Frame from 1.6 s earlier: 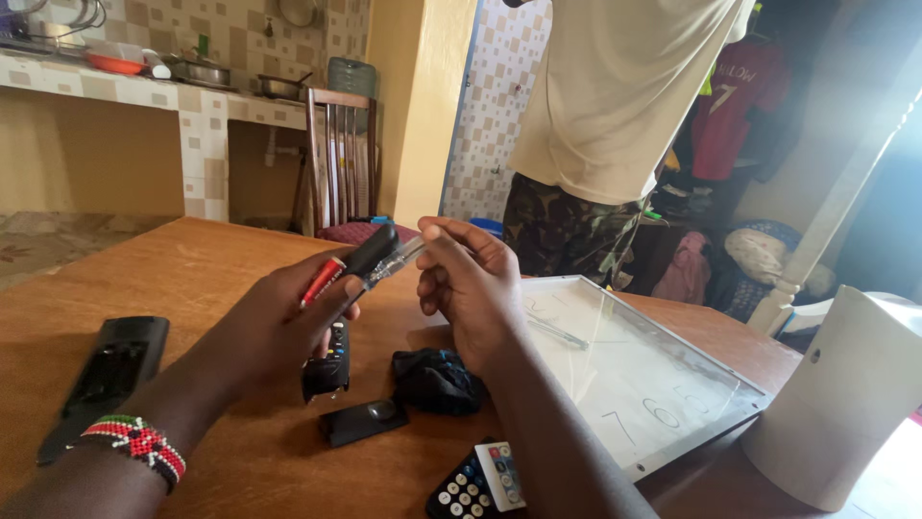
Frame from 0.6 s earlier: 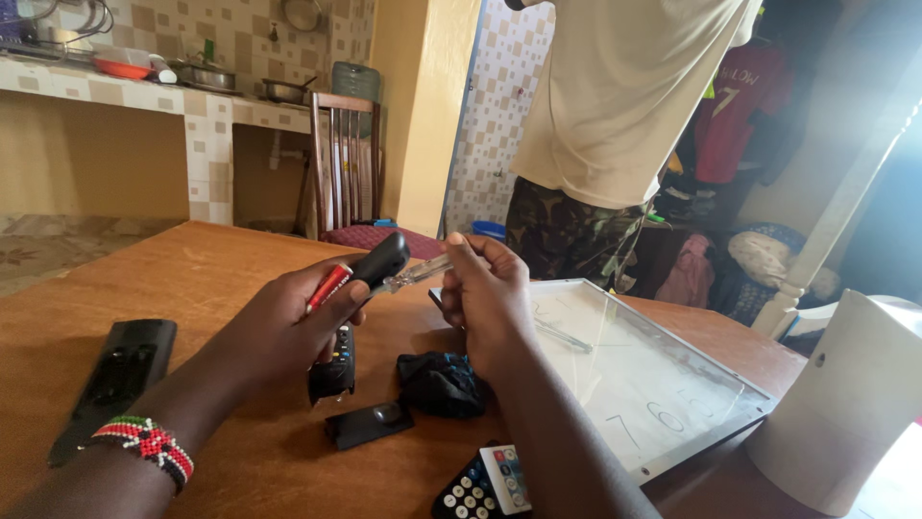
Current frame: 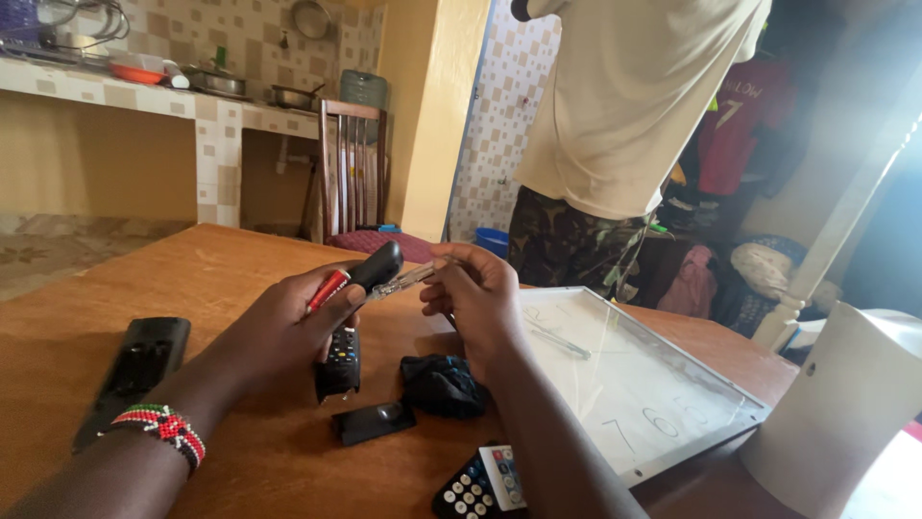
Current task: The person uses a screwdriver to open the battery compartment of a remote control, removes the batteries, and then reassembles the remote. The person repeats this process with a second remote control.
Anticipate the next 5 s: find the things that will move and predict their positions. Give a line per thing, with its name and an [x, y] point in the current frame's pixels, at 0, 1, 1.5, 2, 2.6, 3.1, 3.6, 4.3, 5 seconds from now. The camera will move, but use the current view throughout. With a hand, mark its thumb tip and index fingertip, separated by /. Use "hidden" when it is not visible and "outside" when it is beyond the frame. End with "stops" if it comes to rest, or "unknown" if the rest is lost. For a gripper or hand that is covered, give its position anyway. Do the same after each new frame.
clear-handled screwdriver: [406, 280] [402, 281] [399, 286] [394, 284] [401, 291] [400, 275] [461, 249] [395, 279] [421, 277]
slim black remote: [369, 271] [366, 274] [366, 276] [361, 277] [367, 282] [361, 275] [357, 267] [383, 251] [286, 300]
left hand: [364, 291]/[361, 307] [361, 292]/[372, 285] [360, 294]/[360, 302] [355, 292]/[363, 302] [364, 299]/[371, 305] [361, 294]/[372, 242] [354, 282]/[366, 218] [381, 296]/[387, 227] [286, 266]/[247, 239]
right hand: [436, 251]/[427, 248] [434, 253]/[430, 263] [429, 255]/[423, 266] [420, 258]/[415, 251] [422, 251]/[422, 261] [415, 255]/[411, 263] [434, 243]/[459, 228] [361, 282]/[375, 284] [394, 279]/[400, 275]

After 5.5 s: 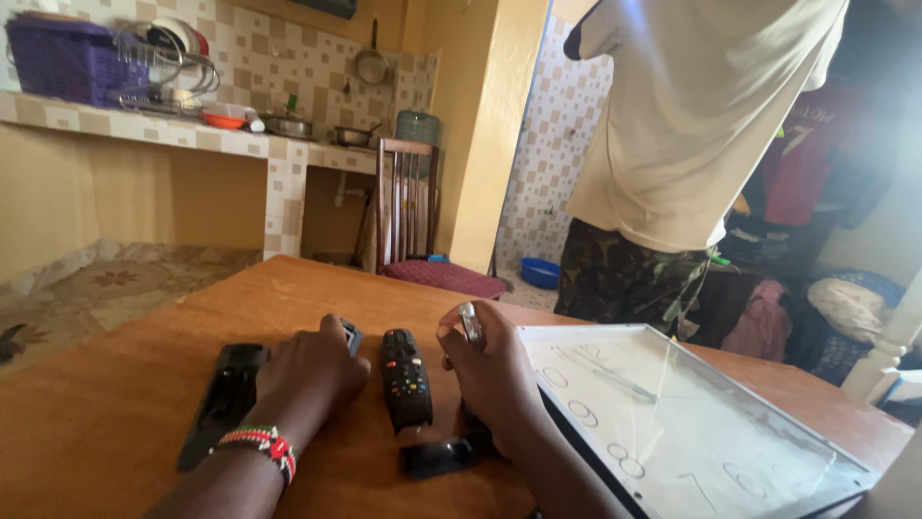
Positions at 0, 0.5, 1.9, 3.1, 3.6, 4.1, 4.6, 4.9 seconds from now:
clear-handled screwdriver: [471, 324] [481, 322] [463, 327] [424, 353] [440, 338] [445, 319] [467, 309] [482, 314]
slim black remote: [350, 339] [310, 384] stops
curved black remote with coloured buttons: [405, 381] [414, 379] [392, 306] [412, 344] [400, 344] [417, 352] [435, 336] [459, 345]
red battery: hidden hidden hidden hidden [434, 350] [421, 337] [428, 333] [429, 332]
left hand: [358, 362]/[332, 339] [434, 372]/[390, 327] [377, 322]/[411, 305] [352, 299]/[394, 315] [358, 306]/[394, 317] [371, 304]/[391, 318] [407, 326]/[416, 331] [421, 335]/[443, 321]
right hand: [441, 333]/[444, 337] [451, 331]/[454, 330] [434, 336]/[438, 332] [399, 373]/[402, 363] [399, 356]/[405, 339] [406, 339]/[417, 321] [437, 307]/[447, 338] [441, 317]/[447, 326]

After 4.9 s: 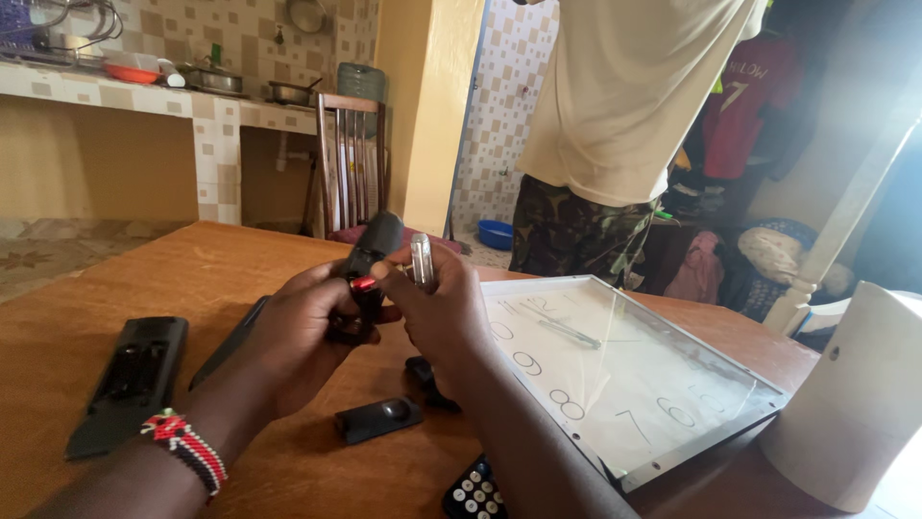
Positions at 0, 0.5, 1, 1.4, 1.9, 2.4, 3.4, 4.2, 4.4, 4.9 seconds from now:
clear-handled screwdriver: [422, 262] [438, 262] [424, 270] [408, 278] [420, 272] [406, 277] [396, 279] [429, 271] [441, 273] [435, 277]
curved black remote with coloured buttons: [366, 274] [368, 281] [373, 273] [366, 266] [374, 269] [364, 283] [362, 260] [392, 304] [389, 281] [379, 273]
red battery: [364, 284] [370, 285] [371, 299] [365, 311] [367, 286] [359, 284] hidden [389, 298] [388, 288] [380, 295]
left hand: [356, 289]/[381, 273] [345, 313]/[383, 282] [358, 314]/[397, 274] [365, 314]/[390, 269] [359, 300]/[396, 262] [347, 286]/[383, 261] [343, 288]/[353, 248] [387, 304]/[421, 264] [374, 298]/[396, 263] [380, 334]/[396, 273]
right hand: [376, 267]/[385, 277] [387, 270]/[392, 275] [377, 274]/[382, 290] [368, 286]/[382, 296] [384, 268]/[383, 288] [371, 283]/[368, 282] [351, 288]/[353, 285] [393, 269]/[397, 278] [401, 274]/[406, 287] [387, 273]/[398, 290]

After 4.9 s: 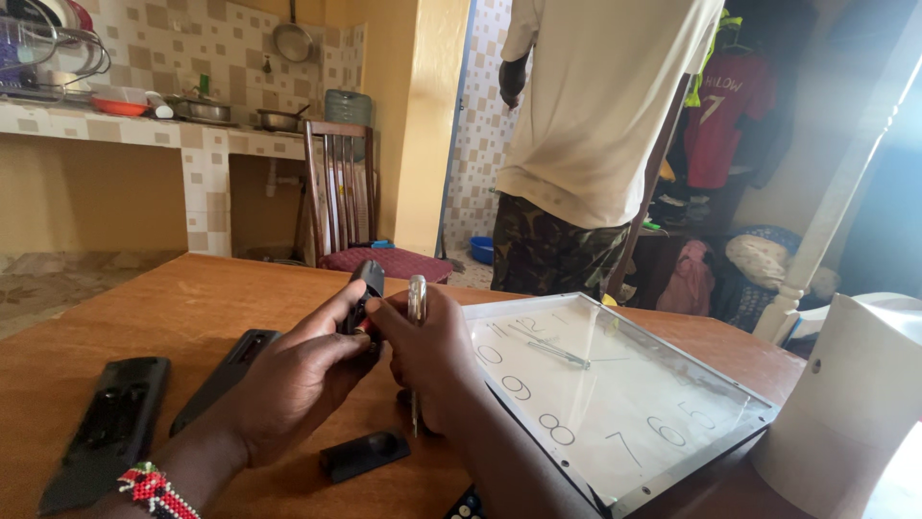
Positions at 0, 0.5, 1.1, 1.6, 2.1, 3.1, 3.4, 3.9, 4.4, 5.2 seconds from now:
clear-handled screwdriver: [416, 306] [392, 305] [398, 308] [395, 312] [348, 356] hidden hidden [362, 421] stops
curved black remote with coloured buttons: [362, 303] [359, 293] [347, 334] [329, 337] [330, 336] [327, 388] stops
red battery: [362, 326] [354, 319] [344, 312] hidden hidden [312, 412] stops
square white wall clock: [605, 386] [605, 386] [605, 386] [605, 386] [605, 386] [605, 386] [605, 386] [599, 385] [594, 362] [568, 336]
left hand: [364, 365]/[379, 301] [346, 329]/[373, 284] [343, 313]/[367, 294] [334, 336]/[329, 364] [331, 355]/[319, 361] [410, 449]/[420, 395] [478, 472]/[463, 415] [540, 383]/[517, 388] [476, 328]/[522, 316] [524, 339]/[555, 330]
right hand: [369, 303]/[381, 320] [354, 310]/[364, 313] [362, 309]/[361, 309] [359, 315]/[366, 324] [366, 378]/[369, 340] [447, 421]/[428, 369] outside/[548, 417] outside/[632, 430] [624, 434]/[611, 379] [564, 383]/[572, 338]

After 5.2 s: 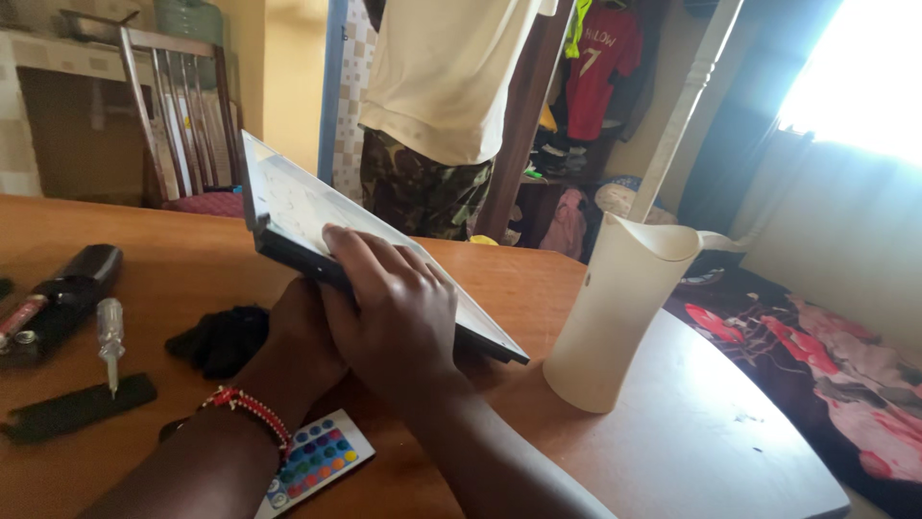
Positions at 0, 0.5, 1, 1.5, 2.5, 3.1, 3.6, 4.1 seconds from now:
square white wall clock: [367, 248] [359, 254] [353, 255] [340, 250] [387, 271] [396, 272] [411, 269] [411, 280]
left hand: [332, 255]/[368, 248] [378, 288]/[385, 257] [395, 296]/[400, 273] [390, 291]/[390, 270] [293, 229]/[327, 228] [308, 273]/[328, 262] [315, 301]/[329, 295] [328, 282]/[310, 293]
right hand: [324, 277]/[330, 233] [319, 290]/[325, 246] [323, 292]/[328, 249] [320, 298]/[326, 251] [385, 334]/[344, 274] [395, 345]/[366, 288] [362, 355]/[359, 278] [302, 368]/[297, 308]

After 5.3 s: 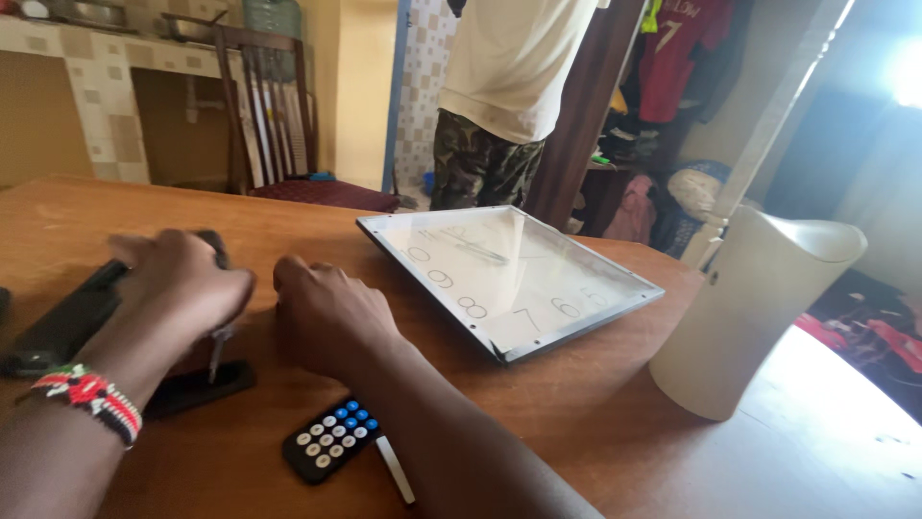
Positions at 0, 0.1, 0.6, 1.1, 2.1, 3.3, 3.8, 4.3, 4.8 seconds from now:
curved black remote with coloured buttons: [210, 248] [191, 224] [300, 232] [308, 228] [315, 240] [308, 243] [326, 255] [337, 239] [322, 239]
red battery: hidden hidden [339, 260] [348, 253] [352, 260] [371, 257] [375, 216] [358, 222] [351, 221]
left hand: [237, 277]/[184, 266] [240, 267]/[184, 249] [306, 225]/[306, 241] [297, 225]/[312, 240] [302, 241]/[328, 228] [284, 251]/[314, 221] [326, 253]/[338, 220] [371, 248]/[383, 267] [352, 241]/[362, 262]
right hand: [282, 311]/[293, 293] [289, 275]/[294, 268] [301, 233]/[320, 235] [308, 247]/[320, 250] [302, 244]/[327, 265] [360, 226]/[360, 213] [390, 204]/[394, 195] [379, 204]/[367, 215] [376, 205]/[369, 202]

